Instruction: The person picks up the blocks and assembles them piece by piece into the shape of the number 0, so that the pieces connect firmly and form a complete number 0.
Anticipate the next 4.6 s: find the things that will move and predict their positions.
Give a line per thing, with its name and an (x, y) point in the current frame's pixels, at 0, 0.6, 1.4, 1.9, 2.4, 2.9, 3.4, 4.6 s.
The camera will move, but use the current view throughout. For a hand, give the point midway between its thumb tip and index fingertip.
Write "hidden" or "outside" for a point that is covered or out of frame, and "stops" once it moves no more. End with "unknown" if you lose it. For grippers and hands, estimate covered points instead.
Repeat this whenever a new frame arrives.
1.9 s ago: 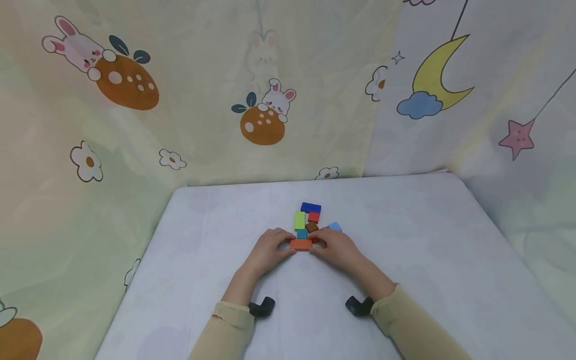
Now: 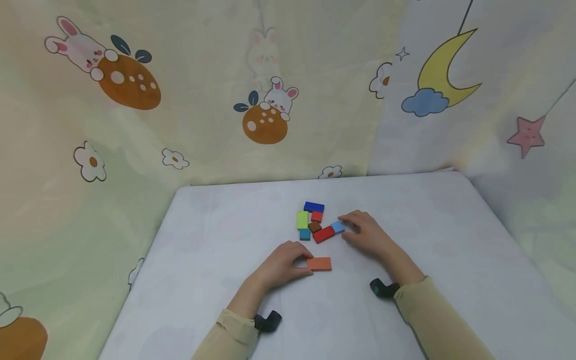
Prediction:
light blue square block: (337, 227) (338, 227) (343, 243) (336, 253) stops
right hand: (342, 227) (342, 227) (346, 245) (341, 256) stops

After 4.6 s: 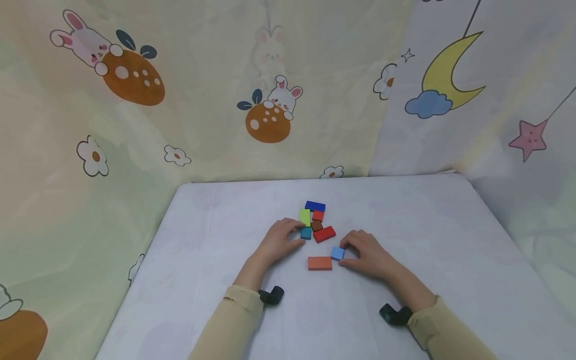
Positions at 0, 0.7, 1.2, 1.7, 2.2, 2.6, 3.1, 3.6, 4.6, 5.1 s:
teal square block: (306, 233) (305, 237) (300, 249) (301, 253) stops
left hand: (307, 234) (306, 238) (302, 252) (303, 257) stops
right hand: (341, 258) (341, 257) (341, 257) (341, 257) (342, 257) (342, 257) (342, 257) (341, 257) (331, 234) (324, 231)

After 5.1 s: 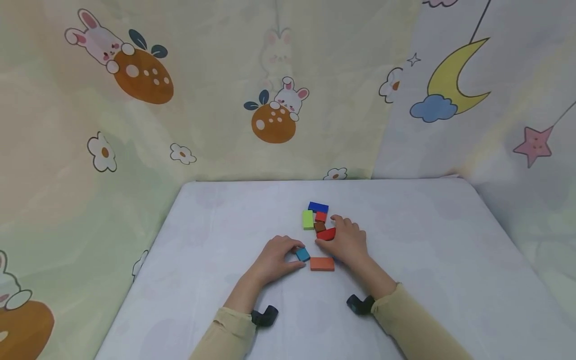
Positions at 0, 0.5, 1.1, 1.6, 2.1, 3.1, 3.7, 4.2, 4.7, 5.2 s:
red rectangular block: (326, 234) (334, 232) (341, 236) stops
lime green rectangular block: (308, 219) (308, 219) (308, 219) (308, 219) (308, 219) (308, 219) (308, 219) (308, 219) (306, 219) (299, 230)
left hand: (307, 257) (307, 257) (307, 257) (307, 257) (307, 257) (307, 256) (302, 225) (307, 220) (306, 221) (299, 231)
right hand: (327, 232) (334, 230) (341, 236) stops

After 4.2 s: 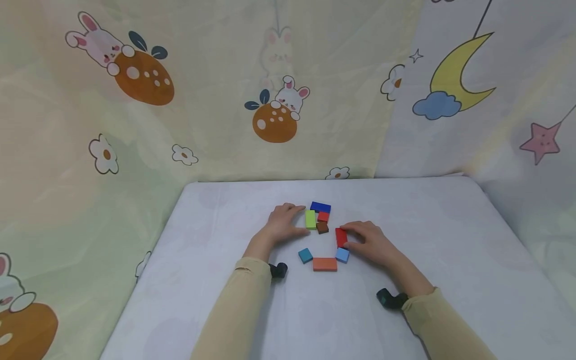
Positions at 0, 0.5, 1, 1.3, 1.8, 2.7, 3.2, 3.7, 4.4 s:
lime green rectangular block: (311, 219) (308, 219) (301, 230) (301, 236) stops
left hand: (309, 220) (308, 221) (301, 231) (301, 237) (300, 239) (298, 238) (303, 244) stops

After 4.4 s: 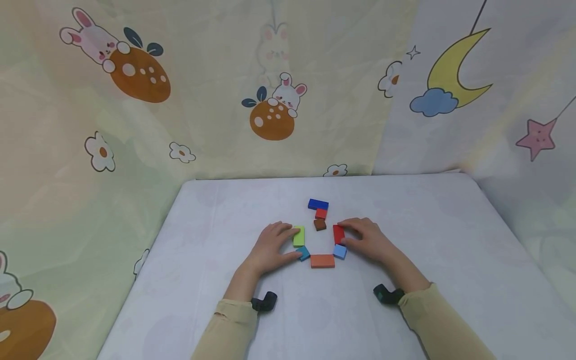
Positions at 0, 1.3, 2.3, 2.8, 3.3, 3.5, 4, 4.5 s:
brown square block: (320, 225) (319, 224) (336, 218) stops
right hand: (342, 233) (321, 223) (338, 217) stops

